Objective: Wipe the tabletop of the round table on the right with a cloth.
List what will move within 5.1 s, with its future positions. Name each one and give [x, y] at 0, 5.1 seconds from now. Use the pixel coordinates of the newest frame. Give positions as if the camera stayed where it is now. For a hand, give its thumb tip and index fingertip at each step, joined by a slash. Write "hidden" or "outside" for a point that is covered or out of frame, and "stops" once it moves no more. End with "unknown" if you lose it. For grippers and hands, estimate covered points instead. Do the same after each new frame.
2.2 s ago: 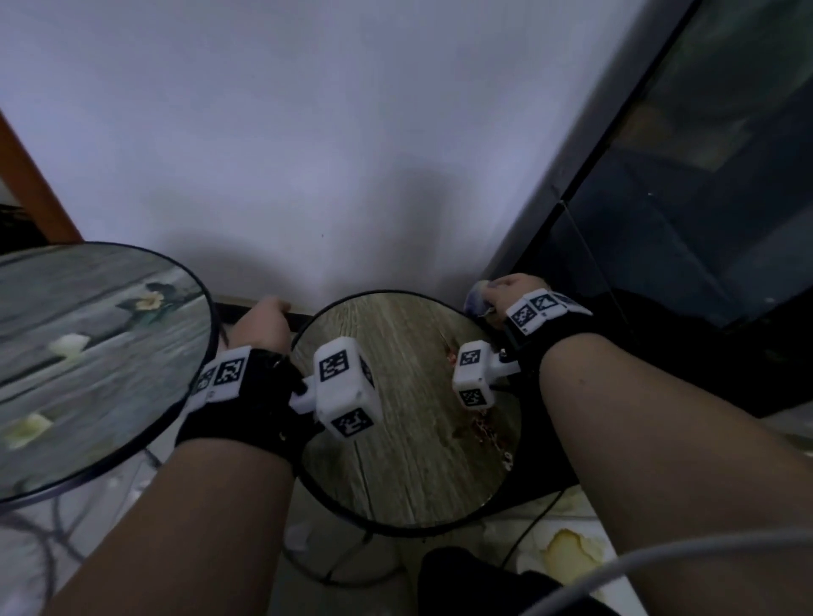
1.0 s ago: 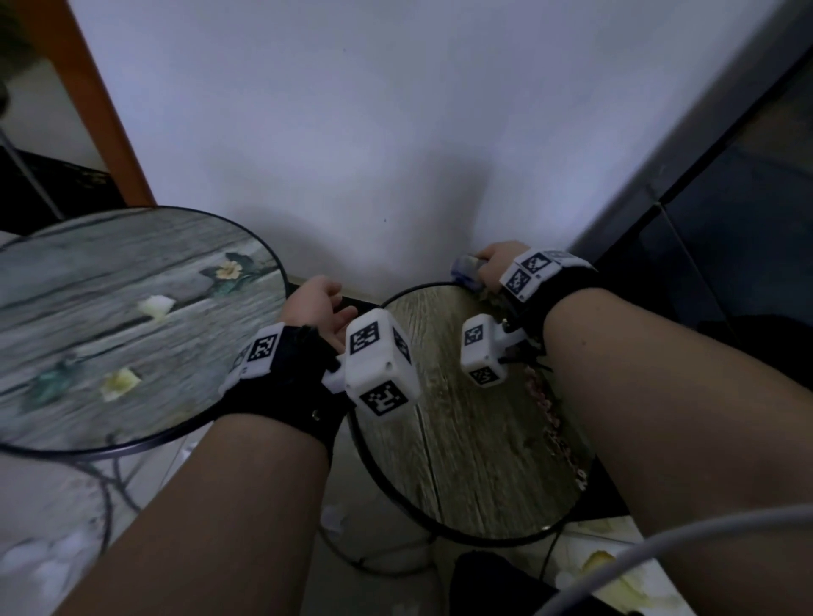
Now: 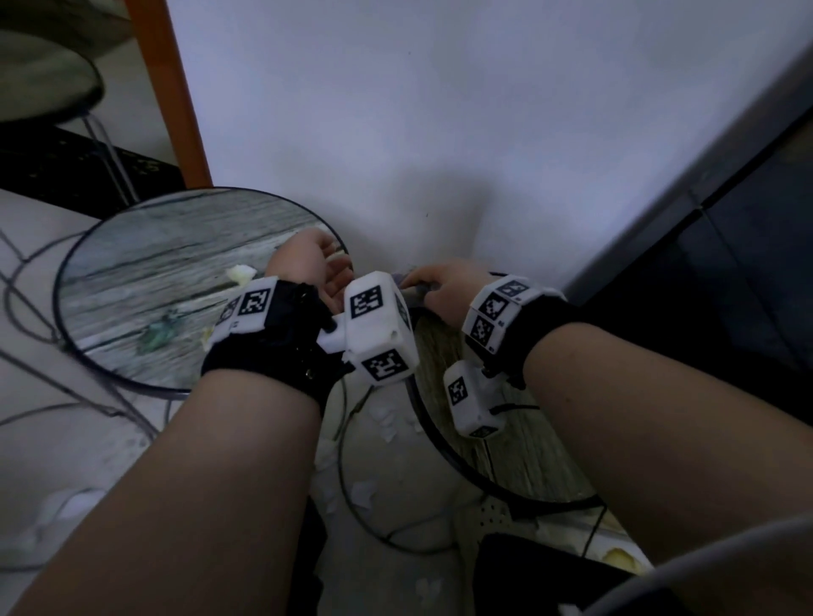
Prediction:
left hand: [334, 242]/[343, 248] [412, 332]/[423, 335]
right hand: [425, 289]/[399, 280] [665, 374]/[651, 375]

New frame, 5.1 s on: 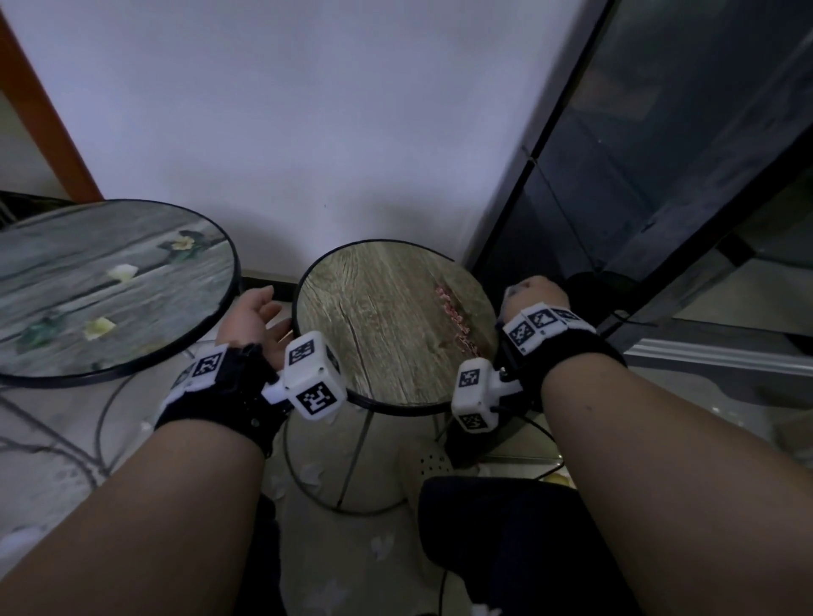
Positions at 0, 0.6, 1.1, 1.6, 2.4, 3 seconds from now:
blue and white checked cloth: hidden [505, 292] [494, 330] [499, 311] [477, 273] [454, 282]
left hand: [277, 290]/[294, 294] [280, 297]/[299, 313] [302, 346]/[317, 354] [254, 268]/[304, 301] [256, 241]/[309, 268] [154, 275]/[232, 296]
right hand: [512, 294]/[507, 300] [519, 287]/[520, 285] [509, 326]/[500, 330] [511, 303]/[500, 304] [486, 269]/[488, 258] [463, 271]/[458, 267]

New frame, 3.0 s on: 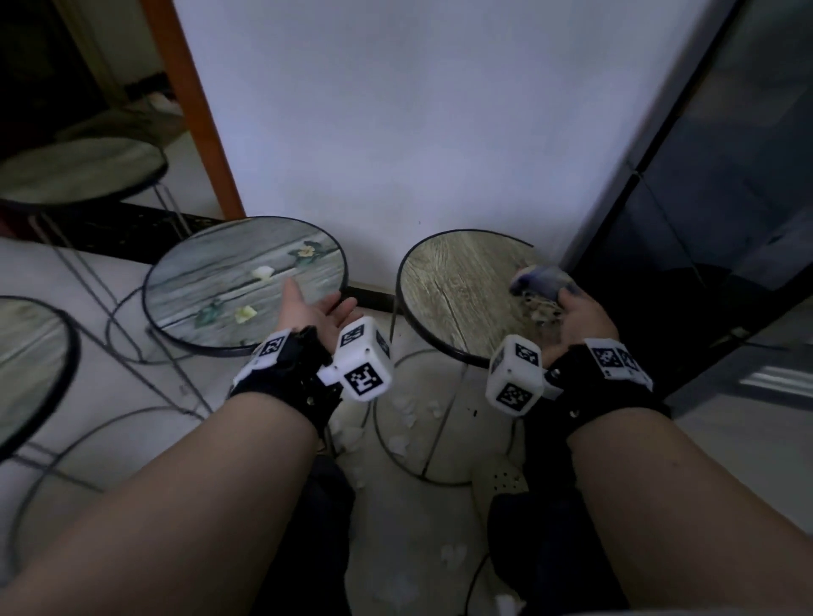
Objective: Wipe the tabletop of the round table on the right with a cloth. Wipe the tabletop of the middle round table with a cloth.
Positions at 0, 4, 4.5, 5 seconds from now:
blue and white checked cloth: [542, 293] hidden hidden [332, 316]
left hand: [296, 272]/[347, 294] [54, 380]/[133, 392] unknown

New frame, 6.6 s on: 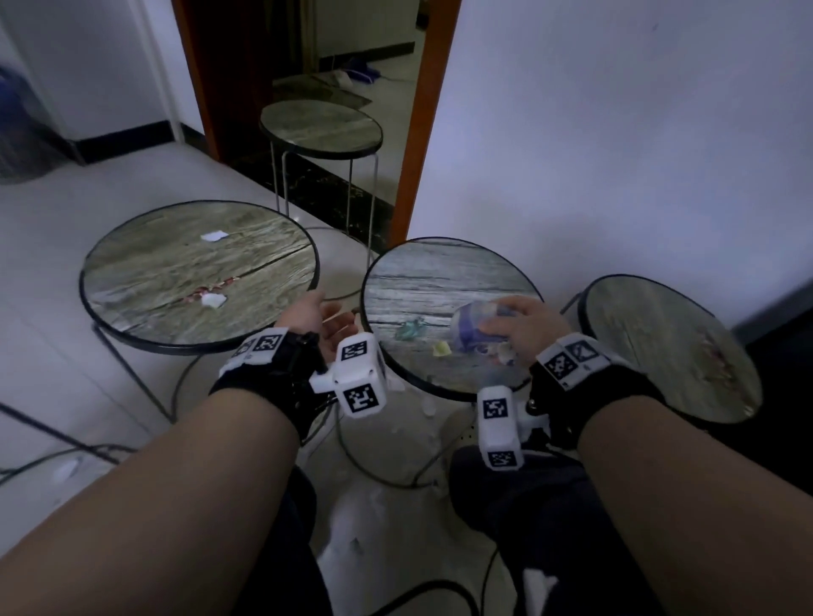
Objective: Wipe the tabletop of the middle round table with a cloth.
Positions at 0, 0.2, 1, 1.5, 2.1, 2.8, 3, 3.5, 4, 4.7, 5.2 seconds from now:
blue and white checked cloth: [478, 325] [465, 330] [440, 358] [492, 298] [459, 320] [430, 332] [445, 323] [404, 305] [393, 312] [382, 303] [372, 284]
left hand: [329, 289]/[350, 309] [334, 287]/[355, 309] [304, 279]/[330, 305] [320, 267]/[344, 291] [324, 266]/[347, 287] [317, 268]/[338, 288] [316, 268]/[337, 289] [311, 271]/[332, 293] [325, 280]/[350, 308] [303, 258]/[357, 297] [293, 250]/[348, 286]
right hand: [474, 326]/[480, 318] [473, 329]/[471, 312] [447, 362]/[433, 341] [491, 299]/[489, 288] [465, 322]/[455, 303] [445, 332]/[429, 311] [456, 326]/[446, 311] [412, 303]/[405, 278] [395, 330]/[397, 303] [393, 315]/[394, 306] [376, 294]/[380, 281]

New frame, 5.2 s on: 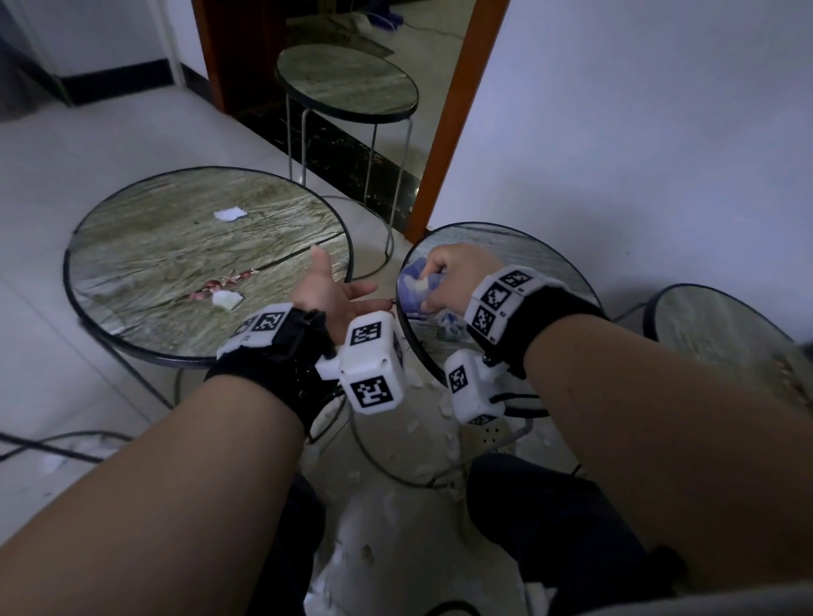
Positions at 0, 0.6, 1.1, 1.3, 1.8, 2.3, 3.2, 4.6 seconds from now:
blue and white checked cloth: [418, 290] [414, 263] [439, 263] [439, 264] [442, 276] [448, 300] [463, 344] [475, 366]
left hand: [327, 244]/[389, 289] [334, 239]/[390, 282] [341, 239]/[393, 283] [343, 237]/[393, 281] [350, 228]/[403, 281] [353, 233]/[404, 281] [357, 268]/[398, 316] [427, 326]/[411, 350]
right hand: [422, 303]/[426, 285] [417, 281]/[422, 266] [444, 280]/[446, 265] [443, 277]/[445, 262] [449, 291]/[449, 272] [459, 320]/[455, 297] [471, 361]/[466, 332] [489, 388]/[479, 372]

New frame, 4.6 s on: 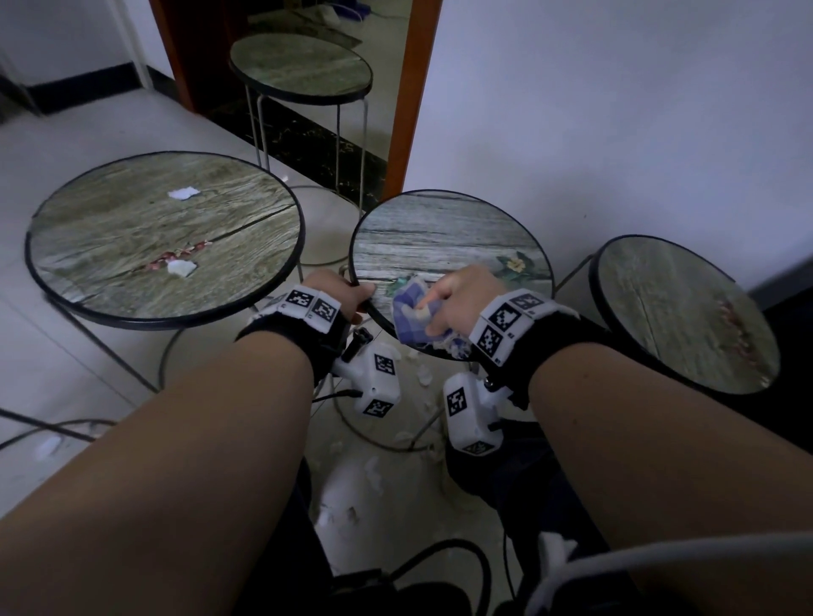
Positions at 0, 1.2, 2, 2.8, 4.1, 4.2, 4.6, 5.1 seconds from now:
blue and white checked cloth: [417, 312] [435, 296] [420, 275] [404, 255] [387, 217] [385, 213] stops
left hand: [374, 282]/[363, 307] [370, 281]/[362, 253] [363, 265]/[355, 239] [358, 258]/[353, 230] [358, 247]/[359, 225] stops
right hand: [430, 331]/[422, 319] [433, 305]/[444, 291] [418, 284]/[429, 270] [405, 265]/[416, 248] [388, 222]/[390, 209] [387, 219]/[387, 203] [388, 211]/[374, 187] [391, 205]/[375, 181]

